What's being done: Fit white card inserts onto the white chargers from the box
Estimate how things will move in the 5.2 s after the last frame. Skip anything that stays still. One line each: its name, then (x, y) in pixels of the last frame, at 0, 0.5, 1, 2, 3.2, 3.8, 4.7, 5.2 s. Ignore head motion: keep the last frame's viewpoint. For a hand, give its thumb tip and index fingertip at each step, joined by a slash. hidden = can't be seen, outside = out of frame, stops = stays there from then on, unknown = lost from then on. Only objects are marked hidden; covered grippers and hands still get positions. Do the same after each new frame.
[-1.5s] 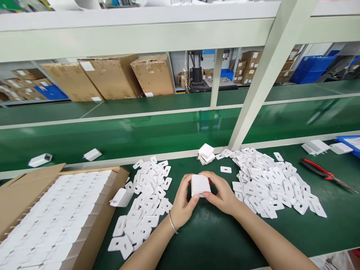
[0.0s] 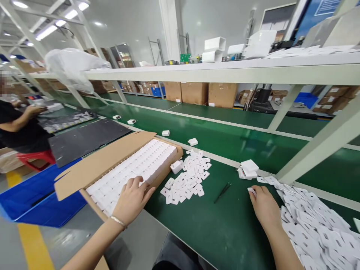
white charger: (162, 180) (143, 192) stops
white charger: (193, 142) (213, 148) (232, 154) (225, 178) (226, 181) (227, 179) (227, 179) (218, 177)
white slotted insert: (251, 191) (257, 193) (251, 189) (232, 191) (226, 193) (226, 192) (227, 194) hidden
left hand: (155, 186)/(150, 186) (213, 151)/(209, 143) (227, 156)/(228, 148) (224, 186)/(233, 192) (225, 190)/(233, 192) (227, 192)/(234, 188) (220, 179)/(229, 180) (224, 176)/(226, 176)
right hand: (253, 190)/(252, 189) (258, 194)/(259, 192) (251, 191)/(251, 190) (233, 197)/(231, 186) (231, 190)/(227, 189) (229, 191)/(228, 189) (233, 192)/(230, 183) (259, 184)/(264, 178)

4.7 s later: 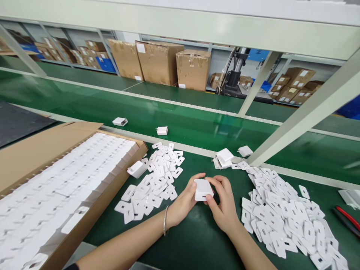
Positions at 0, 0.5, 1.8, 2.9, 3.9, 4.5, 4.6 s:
white charger: (203, 189) (198, 181) hidden hidden hidden hidden hidden
white charger: (120, 121) (120, 121) (120, 121) (201, 145) (202, 193) stops
white slotted insert: hidden hidden (225, 180) (229, 176) (206, 190) (203, 191) (204, 193)
left hand: (195, 178)/(205, 174) (200, 175)/(202, 172) (114, 190)/(112, 185) (204, 139)/(202, 138) (202, 182)/(213, 185) (203, 190)/(211, 184) (204, 192)/(211, 189)
right hand: (210, 190)/(207, 178) (234, 170)/(238, 163) (232, 181)/(227, 177) (233, 177)/(227, 174) (214, 192)/(207, 182) (209, 194)/(203, 181) (208, 197)/(202, 184)

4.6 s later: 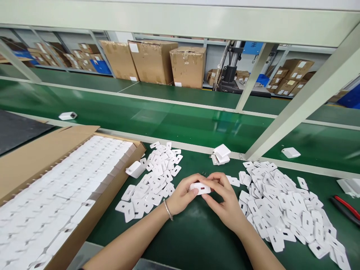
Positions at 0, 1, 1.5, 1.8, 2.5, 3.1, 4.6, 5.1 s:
white charger: (199, 187) (199, 187) (203, 185) (203, 185) (206, 184) stops
left hand: (201, 187)/(208, 184) (203, 192)/(210, 182) (204, 187)/(211, 176) (203, 187)/(212, 177) (204, 188)/(213, 177) (201, 186)/(214, 181) (203, 183)/(212, 171) (206, 182)/(213, 169)
right hand: (206, 192)/(199, 180) (207, 186)/(204, 174) (210, 184)/(206, 176) (209, 184)/(207, 177) (210, 181)/(208, 178) (211, 181)/(209, 179) (202, 192)/(204, 176) (201, 190)/(208, 173)

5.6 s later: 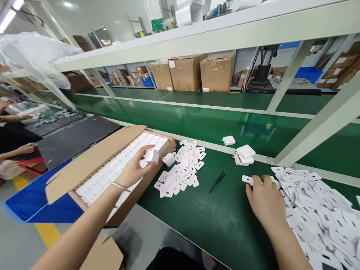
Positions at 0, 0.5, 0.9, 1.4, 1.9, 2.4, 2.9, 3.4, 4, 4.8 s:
white charger: (151, 156) (142, 167) hidden hidden hidden hidden hidden hidden hidden hidden
white charger: (246, 152) (246, 152) (246, 152) (249, 152) (228, 165) (217, 180) (219, 179) (220, 178) (223, 181) (225, 182)
white slotted insert: (247, 180) (245, 178) (245, 178) (239, 182) (244, 171) (240, 172) (223, 182) (221, 184) (224, 184) (225, 184)
left hand: (157, 160)/(155, 146) (148, 170)/(152, 160) (156, 162)/(157, 163) (253, 161)/(245, 146) (228, 170)/(232, 155) (211, 168)/(228, 178) (223, 182)/(225, 177) (221, 180)/(224, 172) (222, 181)/(231, 176) (221, 178)/(232, 178)
right hand: (251, 183)/(254, 180) (250, 184)/(249, 183) (248, 181)/(251, 182) (238, 178)/(241, 181) (247, 175)/(242, 171) (242, 173)/(239, 171) (226, 182)/(221, 180) (225, 178)/(222, 177) (227, 177)/(223, 172) (224, 177)/(223, 175)

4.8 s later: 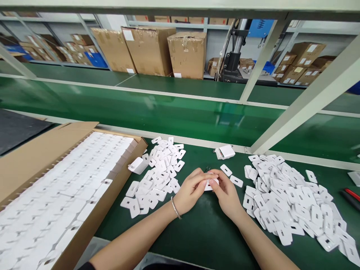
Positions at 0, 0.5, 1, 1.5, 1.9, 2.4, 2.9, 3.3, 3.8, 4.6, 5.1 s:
white charger: (211, 182) (211, 183) (212, 181) (209, 179) (152, 154) hidden hidden hidden hidden hidden hidden
white charger: (219, 154) (219, 154) (219, 154) (219, 154) (219, 154) (219, 154) (219, 154) (220, 154) (211, 163) (205, 176) (208, 179)
white slotted insert: (226, 170) (226, 170) (226, 170) (226, 170) (225, 170) (225, 169) (224, 168) (224, 170) (218, 176) (219, 171) (214, 180)
left hand: (207, 179)/(217, 177) (211, 189)/(219, 176) (207, 184)/(219, 176) (203, 174)/(212, 163) (155, 158)/(150, 145) (124, 166)/(123, 160) (148, 154)/(143, 148) (224, 161)/(221, 150) (216, 171)/(209, 160) (212, 180)/(209, 172) (209, 180)/(213, 174)
right hand: (209, 178)/(207, 174) (212, 180)/(209, 172) (213, 181)/(210, 171) (215, 182)/(209, 166) (227, 170)/(225, 169) (225, 174)/(226, 177) (227, 176)/(228, 173) (225, 172)/(226, 169) (216, 176)/(221, 174) (226, 172)/(220, 166) (215, 178)/(209, 177)

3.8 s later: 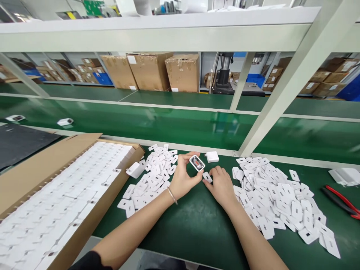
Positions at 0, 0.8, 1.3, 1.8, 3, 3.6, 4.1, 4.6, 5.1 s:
white charger: (196, 163) (193, 176) (195, 178) (197, 177) (198, 178) (200, 176) (201, 177) (203, 176) (199, 176)
white slotted insert: (208, 177) (204, 169) (199, 177) (197, 180) (198, 180) (198, 180) (198, 184) hidden hidden
left hand: (201, 170)/(194, 160) (199, 180)/(196, 172) (196, 178)/(200, 174) (193, 177)/(202, 170) (197, 176)/(203, 173) (196, 176)/(199, 170) (196, 179)/(199, 170) (196, 180)/(202, 167) (191, 172)/(199, 158)
right hand: (206, 177)/(210, 176) (210, 171)/(206, 166) (200, 176)/(196, 176) (200, 174)/(199, 174) (202, 172)/(199, 176) (202, 175)/(201, 173) (200, 179)/(203, 172) (201, 180)/(205, 171) (199, 181)/(201, 169)

